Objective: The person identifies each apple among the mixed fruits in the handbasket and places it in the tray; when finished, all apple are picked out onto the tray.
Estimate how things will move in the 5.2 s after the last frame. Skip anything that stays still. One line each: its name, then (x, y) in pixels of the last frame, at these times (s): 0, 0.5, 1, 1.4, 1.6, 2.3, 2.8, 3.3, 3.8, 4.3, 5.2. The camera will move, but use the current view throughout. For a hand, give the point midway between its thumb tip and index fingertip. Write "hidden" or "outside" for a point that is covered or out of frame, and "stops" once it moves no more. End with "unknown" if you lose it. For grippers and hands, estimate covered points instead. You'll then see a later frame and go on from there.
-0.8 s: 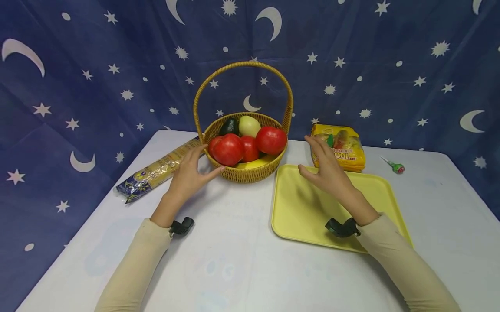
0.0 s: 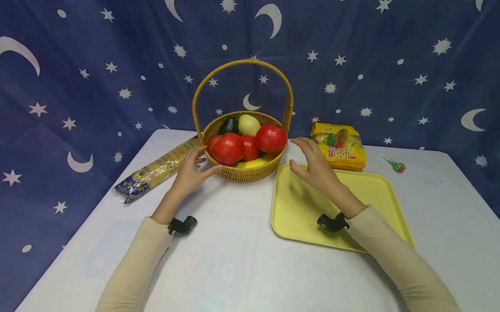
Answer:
red apple: (271, 140) (271, 140) (271, 140) (270, 139) (270, 139) (270, 140) (269, 141) (271, 141) (276, 140) (284, 142) (298, 147)
right hand: (290, 151) (281, 151) (277, 142) (275, 138) (272, 136) (267, 138) (266, 140) (269, 140) (277, 139) (285, 142) (299, 146)

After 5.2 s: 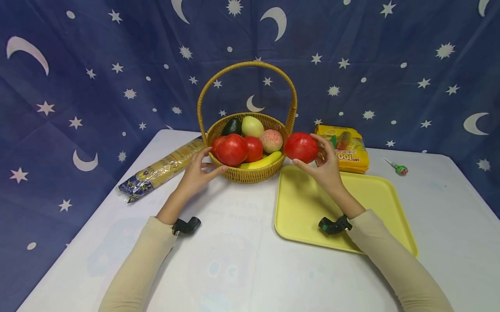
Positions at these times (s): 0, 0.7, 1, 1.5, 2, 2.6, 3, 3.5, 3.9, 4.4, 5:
red apple: (302, 148) (307, 156) (307, 158) (304, 161) (301, 165) (298, 170) stops
right hand: (303, 147) (308, 155) (307, 156) (305, 159) (301, 163) (297, 170) (296, 172) (296, 170) (296, 170) (298, 167) (300, 164)

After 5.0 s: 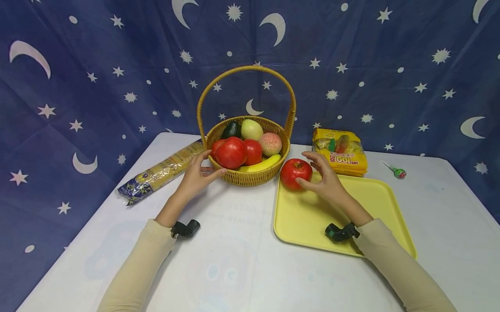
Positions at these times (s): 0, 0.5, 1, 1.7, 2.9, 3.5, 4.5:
right hand: (299, 167) (296, 166) (288, 167) (265, 169) (238, 159) (234, 152) (231, 152)

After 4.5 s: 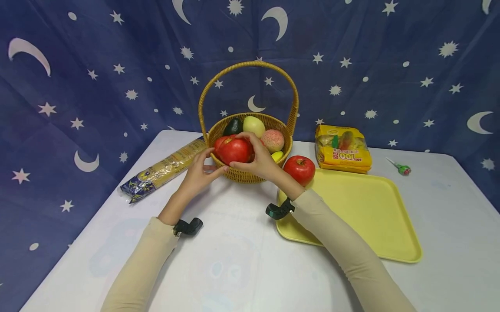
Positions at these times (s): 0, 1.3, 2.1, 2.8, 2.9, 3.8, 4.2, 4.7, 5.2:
red apple: (236, 152) (243, 151) (250, 154) (253, 156) (254, 157) (266, 164) (276, 162) (284, 157) (292, 154)
right hand: (233, 150) (241, 153) (249, 156) (254, 163) (254, 164) (267, 169) (276, 166) (284, 162) (294, 156)

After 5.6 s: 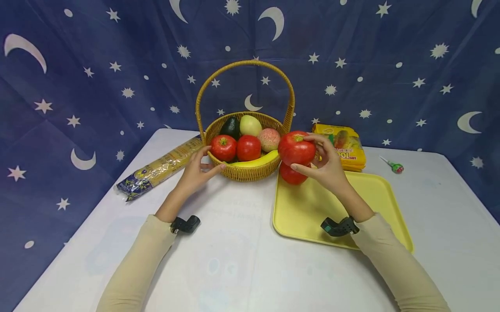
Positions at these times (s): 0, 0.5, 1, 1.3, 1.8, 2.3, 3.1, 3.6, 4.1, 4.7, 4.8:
red apple: (297, 149) (311, 151) (320, 153) (328, 157) (333, 163) (332, 169) (328, 176) stops
right hand: (299, 152) (312, 152) (321, 155) (329, 158) (334, 164) (332, 168) (327, 175) (330, 178) stops

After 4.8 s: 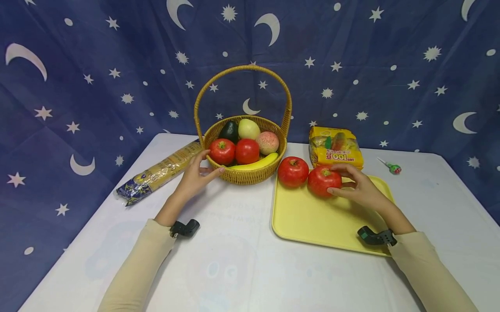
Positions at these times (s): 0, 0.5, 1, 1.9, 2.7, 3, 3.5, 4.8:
right hand: (329, 179) (336, 172) (339, 167) (329, 160) (304, 160) (298, 159) (286, 159) (257, 155)

